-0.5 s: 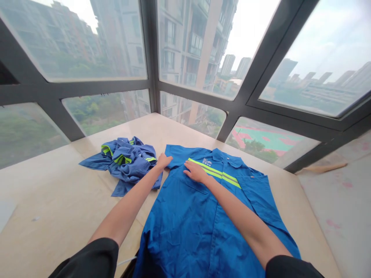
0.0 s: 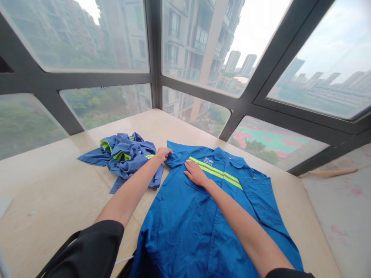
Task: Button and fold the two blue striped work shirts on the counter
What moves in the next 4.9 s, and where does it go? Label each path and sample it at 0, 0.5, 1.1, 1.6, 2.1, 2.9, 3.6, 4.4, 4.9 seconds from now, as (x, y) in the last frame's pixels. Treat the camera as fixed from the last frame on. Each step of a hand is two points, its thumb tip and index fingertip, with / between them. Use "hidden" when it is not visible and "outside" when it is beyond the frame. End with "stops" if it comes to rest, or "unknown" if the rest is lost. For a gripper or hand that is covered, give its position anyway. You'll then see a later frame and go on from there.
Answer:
bright blue work shirt with neon stripes: (213, 212) (214, 213) (214, 215) (214, 211) (211, 207) (207, 202) (207, 203) (210, 203) (209, 200)
left hand: (173, 151)/(171, 151) (192, 166)/(194, 163) (189, 176)/(187, 168) (190, 175)/(190, 172) (180, 160)/(181, 159) (182, 161)/(178, 166) (182, 169)/(176, 169) (177, 167)/(173, 164) (198, 173)/(192, 161)

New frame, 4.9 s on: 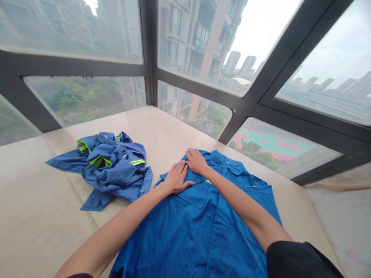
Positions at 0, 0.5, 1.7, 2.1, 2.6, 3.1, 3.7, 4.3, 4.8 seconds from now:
bright blue work shirt with neon stripes: (206, 215) (208, 217) (209, 222) (212, 218) (212, 221) (210, 230) (216, 236) (220, 239) (220, 238)
left hand: (194, 182)/(188, 166) (187, 188)/(179, 171) (175, 202)/(167, 183) (177, 197)/(169, 179) (177, 195)/(169, 178) (177, 194)/(170, 177) (179, 196)/(172, 177) (225, 260)/(216, 223) outside/(187, 241)

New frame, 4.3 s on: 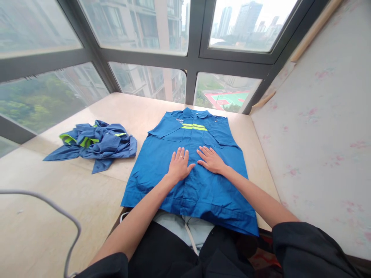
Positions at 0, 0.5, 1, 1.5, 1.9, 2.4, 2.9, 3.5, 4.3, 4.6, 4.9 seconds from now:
bright blue work shirt with neon stripes: (191, 158) (191, 157) (190, 154) (191, 153) (192, 153) (192, 152) (191, 154) (192, 153) (189, 165) (190, 167) (191, 157)
left hand: (193, 164)/(186, 151) (174, 180)/(170, 166) (175, 214)/(181, 192) (176, 204)/(185, 197) (175, 205)/(183, 198) (168, 205)/(179, 197) (167, 204)/(174, 204) (153, 193)/(155, 192) (116, 176)/(120, 182) (118, 150)/(119, 155) (146, 127)/(145, 133)
right hand: (198, 162)/(197, 151) (200, 157)/(198, 148) (202, 194)/(197, 176) (213, 204)/(203, 190) (223, 204)/(212, 196) (220, 221)/(212, 212) (218, 212)/(210, 208) (221, 185)/(224, 190) (262, 184)/(262, 185) (258, 166)/(260, 167) (224, 133)/(232, 135)

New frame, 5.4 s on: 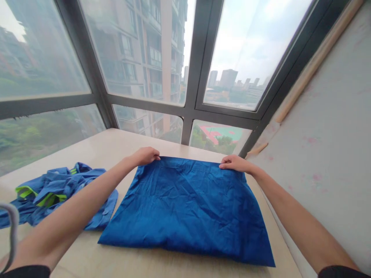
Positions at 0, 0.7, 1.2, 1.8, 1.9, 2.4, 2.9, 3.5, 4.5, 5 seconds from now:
bright blue work shirt with neon stripes: (188, 202) (189, 202) (187, 204) (183, 202) (183, 201) (187, 198) (190, 209) (189, 213) (186, 213) (196, 229)
left hand: (159, 159)/(156, 162) (161, 160)/(159, 164) (171, 162)/(168, 159) (169, 175)/(164, 166) (164, 175)/(159, 166) (159, 173)/(153, 167) (156, 183)/(156, 180) (192, 223)/(187, 205) (131, 242)/(125, 224) (105, 258)/(96, 246)
right hand: (219, 167)/(224, 170) (216, 161)/(224, 167) (211, 162)/(212, 166) (188, 181)/(189, 171) (192, 180)/(194, 170) (219, 184)/(221, 175) (227, 195)/(228, 186) (200, 212)/(201, 199) (238, 262)/(235, 235) (248, 277)/(244, 256)

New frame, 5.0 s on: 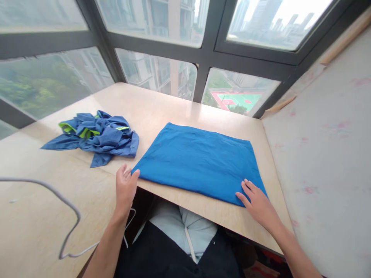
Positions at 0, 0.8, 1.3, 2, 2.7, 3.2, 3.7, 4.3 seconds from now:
bright blue work shirt with neon stripes: (203, 162) (204, 163) (205, 167) (203, 170) (187, 173) (191, 163) (203, 165) (205, 164)
left hand: (137, 170)/(128, 164) (131, 168)/(132, 169) (143, 174)/(142, 169) (181, 176)/(183, 162) (140, 169)/(142, 160) (208, 197)/(221, 179) (224, 201)/(233, 186) (224, 203)/(230, 196)
right hand: (238, 193)/(238, 184) (177, 178)/(177, 167) (169, 191)/(169, 175) unknown

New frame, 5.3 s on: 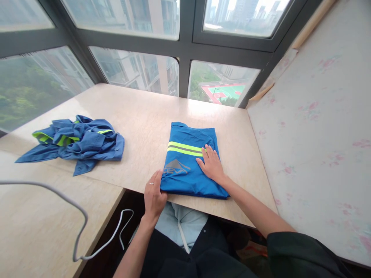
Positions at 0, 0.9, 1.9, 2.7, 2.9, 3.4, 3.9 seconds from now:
left hand: (158, 187)/(162, 171) (163, 191)/(164, 177) (154, 194)/(159, 193) (183, 160)/(177, 147) (185, 160)/(180, 147) (182, 157)/(178, 146) (187, 141)/(181, 131)
right hand: (197, 159)/(201, 148) (187, 138)/(190, 135) (173, 124)/(175, 126) (182, 133)/(187, 126) (190, 138)/(196, 131) (195, 140)/(200, 133) (194, 141)/(200, 134)

